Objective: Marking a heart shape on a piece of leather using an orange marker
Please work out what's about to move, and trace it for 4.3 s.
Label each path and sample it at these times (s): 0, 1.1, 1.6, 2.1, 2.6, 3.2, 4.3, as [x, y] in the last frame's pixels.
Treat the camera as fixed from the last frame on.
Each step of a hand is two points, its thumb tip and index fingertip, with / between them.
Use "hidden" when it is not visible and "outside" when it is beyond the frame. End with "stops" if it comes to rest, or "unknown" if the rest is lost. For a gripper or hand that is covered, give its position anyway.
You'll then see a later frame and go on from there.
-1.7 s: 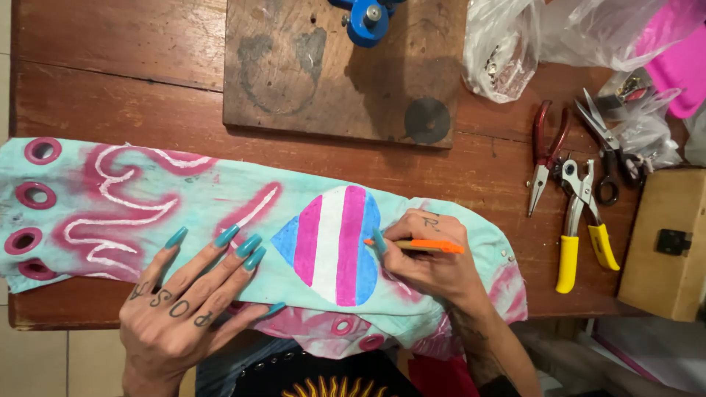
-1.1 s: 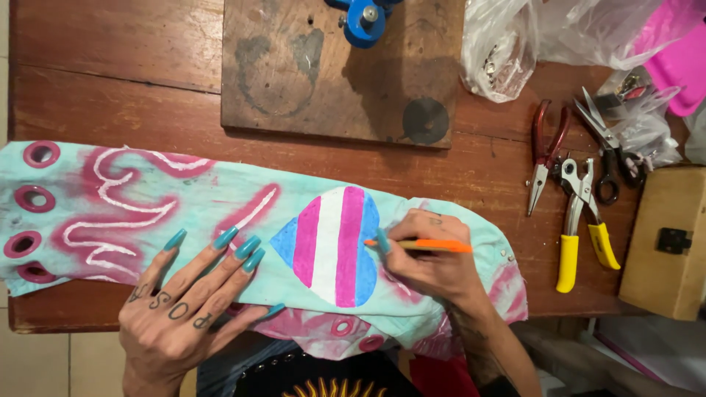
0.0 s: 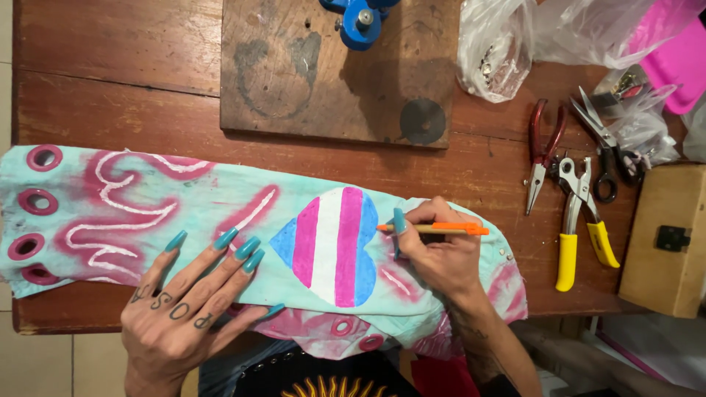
orange marker pen: [434, 228] [427, 217] [426, 216] [428, 219] [426, 220] [428, 225] [423, 229]
right hand: [398, 219]/[404, 227] [395, 206]/[397, 208] [397, 207]/[401, 212] [400, 214]/[403, 218] [399, 215]/[401, 221] [397, 220]/[401, 226] [392, 223]/[396, 231]

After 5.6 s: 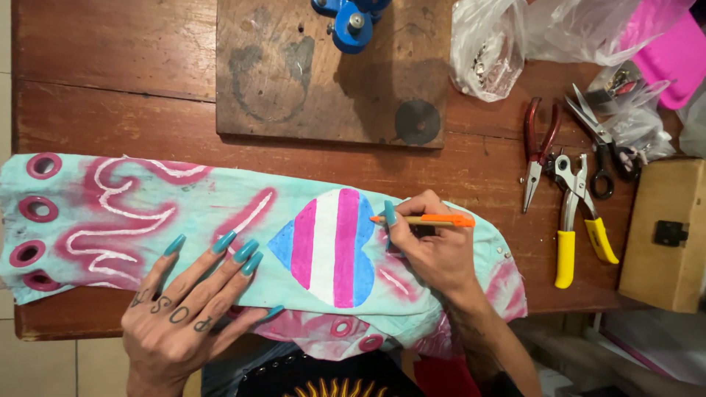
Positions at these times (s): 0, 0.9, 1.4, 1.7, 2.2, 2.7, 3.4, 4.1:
orange marker pen: [422, 219] [427, 220] [423, 227] [421, 229] [417, 230] [423, 228] [412, 240] [412, 239]
right hand: [394, 215]/[396, 222] [399, 213]/[401, 219] [394, 224]/[397, 230] [390, 226]/[394, 232] [385, 224]/[389, 232] [391, 226]/[396, 231] [382, 236]/[386, 244] [382, 234]/[386, 242]

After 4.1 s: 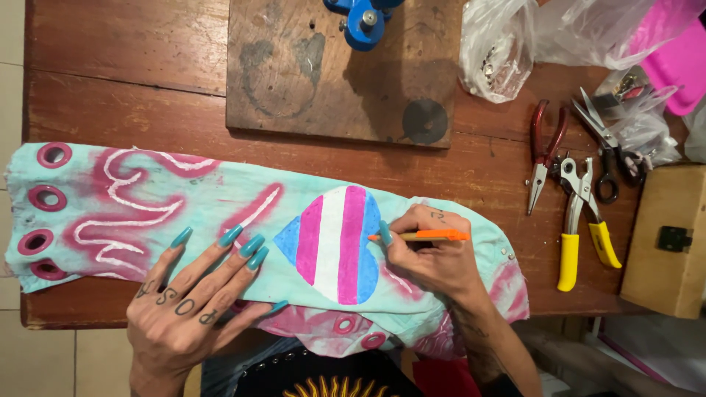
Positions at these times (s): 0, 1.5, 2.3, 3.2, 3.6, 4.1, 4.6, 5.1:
orange marker pen: [418, 236] [415, 235] [421, 235] [415, 236] [420, 236] [438, 267] [417, 265] [416, 266]
left hand: [275, 299]/[255, 264] [276, 299]/[256, 266] [276, 300]/[253, 264] [277, 301]/[255, 267] [277, 302]/[255, 267] [326, 331]/[316, 297] [355, 317]/[352, 293] [351, 317]/[353, 298]
right hand: [389, 231]/[392, 239] [384, 230]/[390, 241] [391, 232]/[394, 240] [383, 231]/[390, 243] [392, 234]/[392, 240] [403, 258]/[409, 257] [385, 254]/[389, 259] [382, 252]/[390, 259]

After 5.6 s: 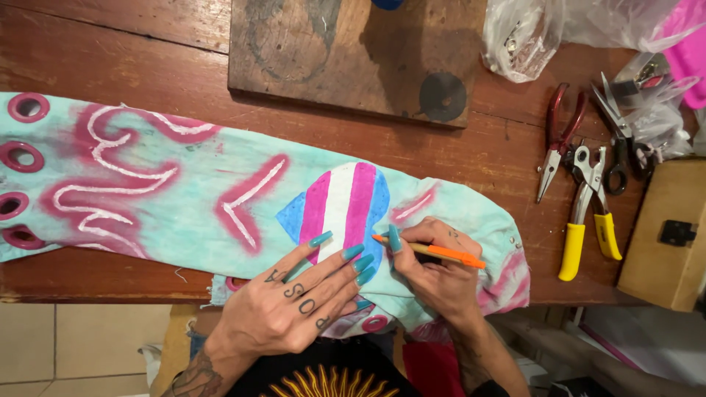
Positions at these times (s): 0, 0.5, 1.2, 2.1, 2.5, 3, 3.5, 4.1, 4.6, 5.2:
orange marker pen: [428, 250] [426, 249] [440, 243] [436, 241] [433, 248] [432, 253] [444, 245] [373, 222] [321, 236] [330, 227]
left hand: [361, 302]/[365, 278] [364, 301]/[363, 278] [354, 306]/[368, 288] [345, 311]/[363, 293] [348, 309]/[364, 293] [343, 309]/[361, 293] [361, 324]/[353, 297] [252, 298]/[238, 265] [232, 296]/[222, 261] [240, 292]/[232, 258]
right hand: [395, 234]/[400, 243] [392, 234]/[397, 242] [407, 227]/[410, 228] [404, 225]/[406, 227] [403, 234]/[406, 240] [400, 237]/[403, 245] [411, 229]/[415, 235] [336, 227]/[334, 216] [291, 239]/[300, 239] [299, 227]/[306, 226]

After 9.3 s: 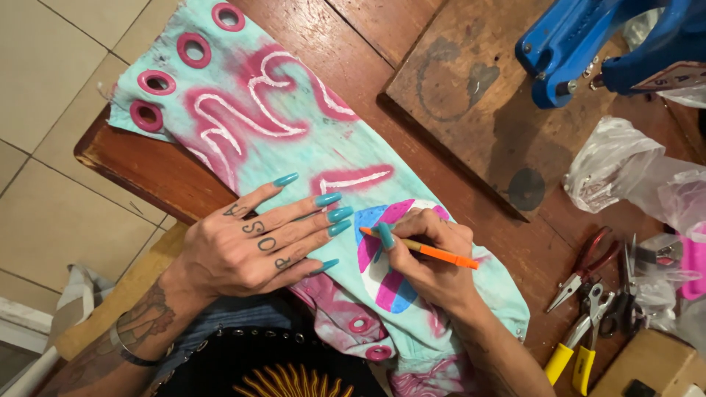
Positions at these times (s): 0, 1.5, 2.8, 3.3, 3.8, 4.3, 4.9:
orange marker pen: [419, 247] [436, 252] [422, 256] [420, 257] [463, 251] [433, 276] [455, 257]
right hand: [387, 232]/[399, 243] [403, 237]/[412, 245] [390, 243]/[402, 255] [388, 242]/[398, 254] [427, 232]/[435, 242] [402, 262]/[409, 269] [429, 234]/[433, 240]

